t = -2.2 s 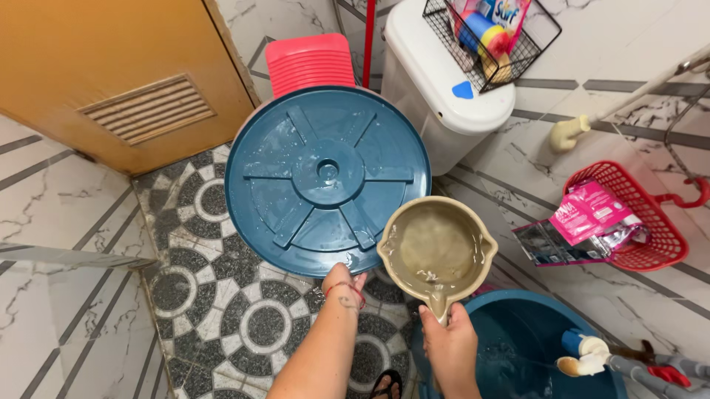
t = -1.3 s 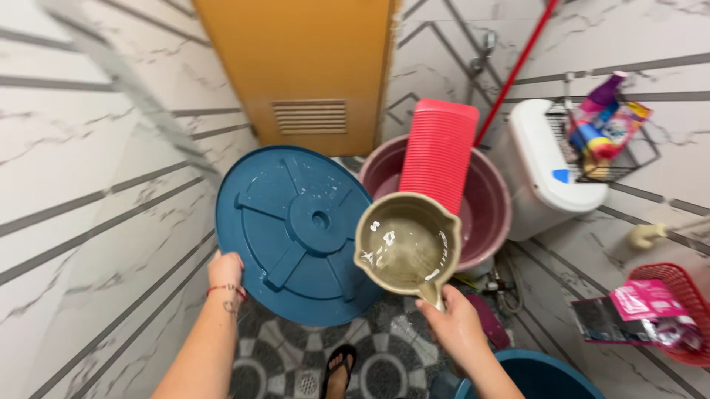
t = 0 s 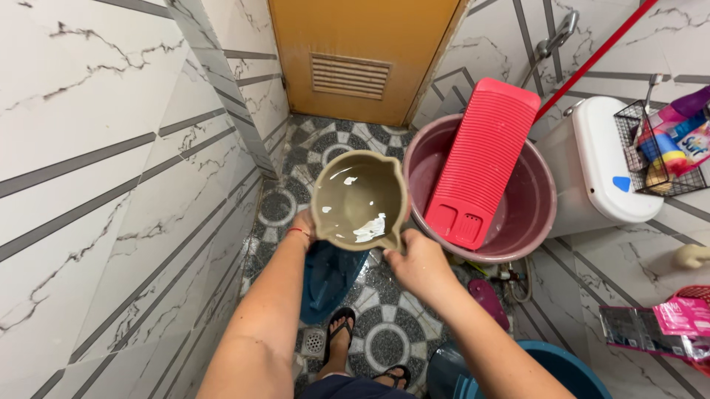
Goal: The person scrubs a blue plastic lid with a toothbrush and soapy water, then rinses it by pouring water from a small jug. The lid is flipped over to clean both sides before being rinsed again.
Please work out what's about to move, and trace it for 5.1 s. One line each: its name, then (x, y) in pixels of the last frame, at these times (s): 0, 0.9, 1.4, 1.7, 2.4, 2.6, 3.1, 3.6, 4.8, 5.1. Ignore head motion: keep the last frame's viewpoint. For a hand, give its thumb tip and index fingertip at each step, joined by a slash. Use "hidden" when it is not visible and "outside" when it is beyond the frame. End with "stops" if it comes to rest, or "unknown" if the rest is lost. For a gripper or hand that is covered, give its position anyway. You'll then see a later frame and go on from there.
round blue plastic lid: (328, 277) (349, 251) (352, 247) (357, 231) (352, 229) (353, 242) (328, 229) (329, 237) (338, 240) (348, 230)
beige plastic jug with handle: (359, 202) (424, 173) (460, 179) (467, 187) (469, 215) (471, 220) (478, 226) (408, 200) (411, 171) (407, 162)
left hand: (322, 220)/(325, 217) (330, 219)/(333, 214) (321, 218)/(326, 208) (341, 215)/(337, 209) (344, 210)/(343, 201) (362, 212)/(349, 210) (316, 207)/(305, 201) (299, 203)/(291, 198) (333, 200)/(331, 181) (361, 203)/(354, 185)
right hand: (387, 250)/(399, 245) (435, 217)/(448, 217) (469, 222)/(474, 226) (478, 233)/(481, 242) (477, 264)/(478, 270) (478, 272)/(479, 277) (484, 281)/(486, 286) (426, 253)/(436, 250) (423, 220)/(437, 220) (422, 217)/(436, 214)

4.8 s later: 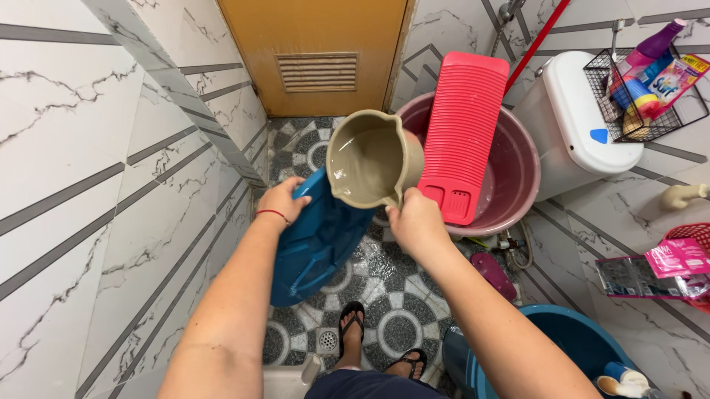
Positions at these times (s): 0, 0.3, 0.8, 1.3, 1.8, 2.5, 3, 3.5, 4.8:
round blue plastic lid: (318, 238) (327, 228) (324, 223) (330, 241) (332, 240) (330, 233) (334, 240) (327, 236) (341, 199)
beige plastic jug with handle: (372, 160) (364, 152) (351, 150) (378, 133) (366, 129) (396, 139) (380, 107) (417, 123) (470, 137)
left hand: (307, 200)/(302, 182) (335, 199)/(326, 182) (327, 196)/(318, 185) (287, 187)/(285, 167) (288, 183)/(286, 165) (280, 176)/(278, 158) (289, 176)/(290, 159) (271, 177)/(272, 160) (244, 171)/(243, 157)
right hand: (391, 206)/(405, 204) (387, 203)/(402, 198) (374, 201)/(389, 197) (395, 179)/(411, 173) (383, 174)/(400, 169) (405, 180)/(421, 179) (393, 153)/(407, 148) (426, 163)/(440, 163) (478, 182)/(491, 180)

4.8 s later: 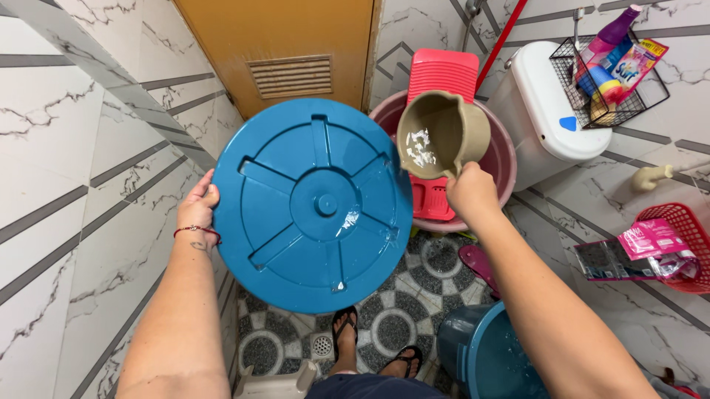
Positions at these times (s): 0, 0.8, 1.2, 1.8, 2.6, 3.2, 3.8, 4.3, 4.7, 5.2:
round blue plastic lid: (318, 205) (319, 171) (325, 150) (334, 143) (310, 169) (296, 198) (300, 185) (323, 172) (378, 182) (418, 183)
beige plastic jug with handle: (439, 135) (432, 171) (395, 180) (348, 178) (511, 171) (498, 219) (477, 246) (488, 245) (560, 317) (534, 383)
left hand: (216, 185)/(215, 171) (216, 192)/(212, 178) (217, 182)/(216, 167) (232, 183)/(232, 167) (207, 189)/(202, 175) (229, 161)/(225, 145) (213, 152)/(209, 138) (213, 174)/(217, 163) (294, 185)/(296, 176) (353, 172)/(357, 166)
right hand: (451, 179)/(464, 176) (454, 223)/(467, 221) (422, 236)/(435, 234) (392, 247)/(403, 243) (503, 235)/(517, 229) (498, 267)/(510, 264) (487, 283)/(487, 291) (493, 287)/(490, 294) (538, 354)/(532, 360) (516, 386)/(508, 398)

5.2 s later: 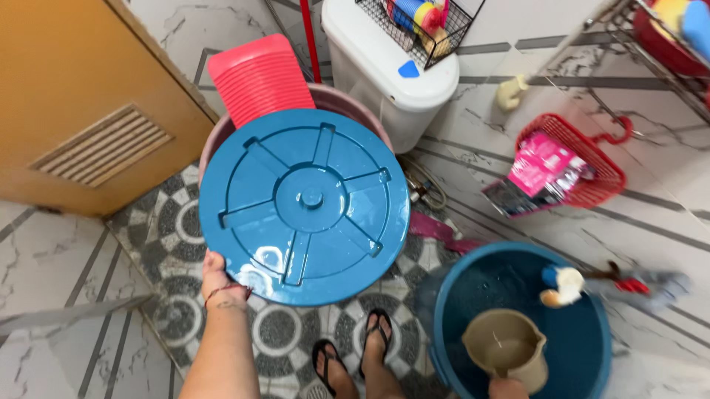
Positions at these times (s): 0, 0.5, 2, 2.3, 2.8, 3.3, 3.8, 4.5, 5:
round blue plastic lid: (306, 205) (294, 190) (295, 178) stops
beige plastic jug with handle: (506, 347) (487, 326) (516, 317) (466, 280) (374, 230) (346, 222) (335, 219) (323, 230) (329, 222)
left hand: (215, 248)/(218, 236) (220, 225)/(208, 230) (458, 255)/(466, 251) (378, 242)/(380, 216) (341, 248)/(334, 219) (320, 236)/(303, 203) (301, 279)/(288, 235) (281, 279)/(266, 253) (283, 280)/(263, 244)
right hand: (492, 361)/(490, 376) (455, 315)/(454, 324) (511, 373)/(506, 374) (472, 349)/(476, 337) (388, 296)/(397, 284) (361, 285)/(372, 274) (355, 284)/(366, 272) (348, 290)/(359, 276) (351, 282)/(361, 272)

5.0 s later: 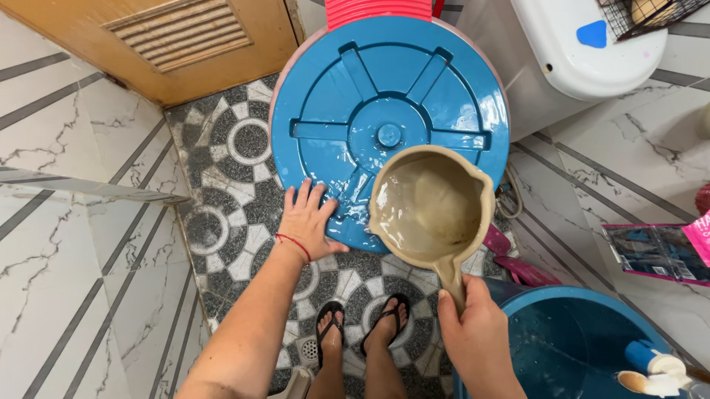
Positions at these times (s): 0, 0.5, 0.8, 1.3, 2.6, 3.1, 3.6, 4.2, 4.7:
beige plastic jug with handle: (432, 207) (440, 196) (453, 175) (410, 138) (369, 115) (370, 116) (396, 117) (538, 166) (554, 180)
left hand: (347, 251)/(334, 202) (392, 185)/(373, 151) (397, 187)/(390, 153) (318, 146)/(296, 119) (321, 146)/(308, 120) (324, 147)/(311, 129) (348, 157)/(338, 121) (430, 185)/(435, 141) (463, 164)/(471, 131)
right hand: (443, 294)/(456, 283) (449, 283)/(464, 269) (459, 261)/(472, 251) (430, 210)/(441, 201) (385, 181)/(396, 179) (385, 183)/(396, 179) (406, 185)/(418, 181) (514, 243)/(524, 242) (532, 255)/(545, 254)

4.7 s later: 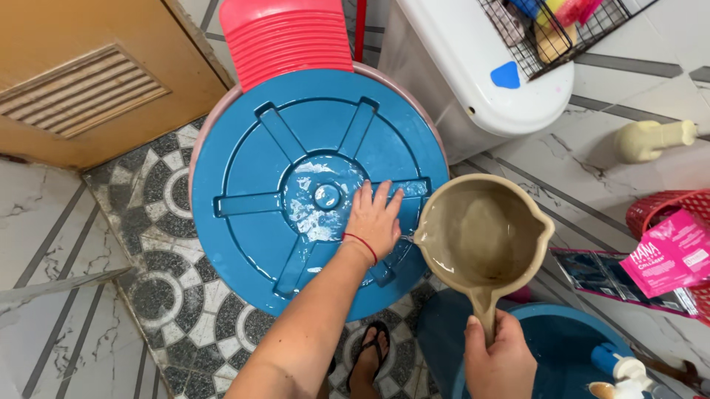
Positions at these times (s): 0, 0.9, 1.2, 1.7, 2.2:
beige plastic jug with handle: (483, 235) (456, 214) (427, 186) (423, 147) (431, 129)
left hand: (397, 222)/(398, 189) (385, 222)/(375, 189) (361, 192)/(333, 160) (355, 148)/(365, 103) (349, 148)/(366, 121)
right hand: (472, 319)/(486, 313) (448, 298)/(461, 290) (421, 270)/(435, 262) (415, 226)/(430, 221) (416, 205)/(431, 205)

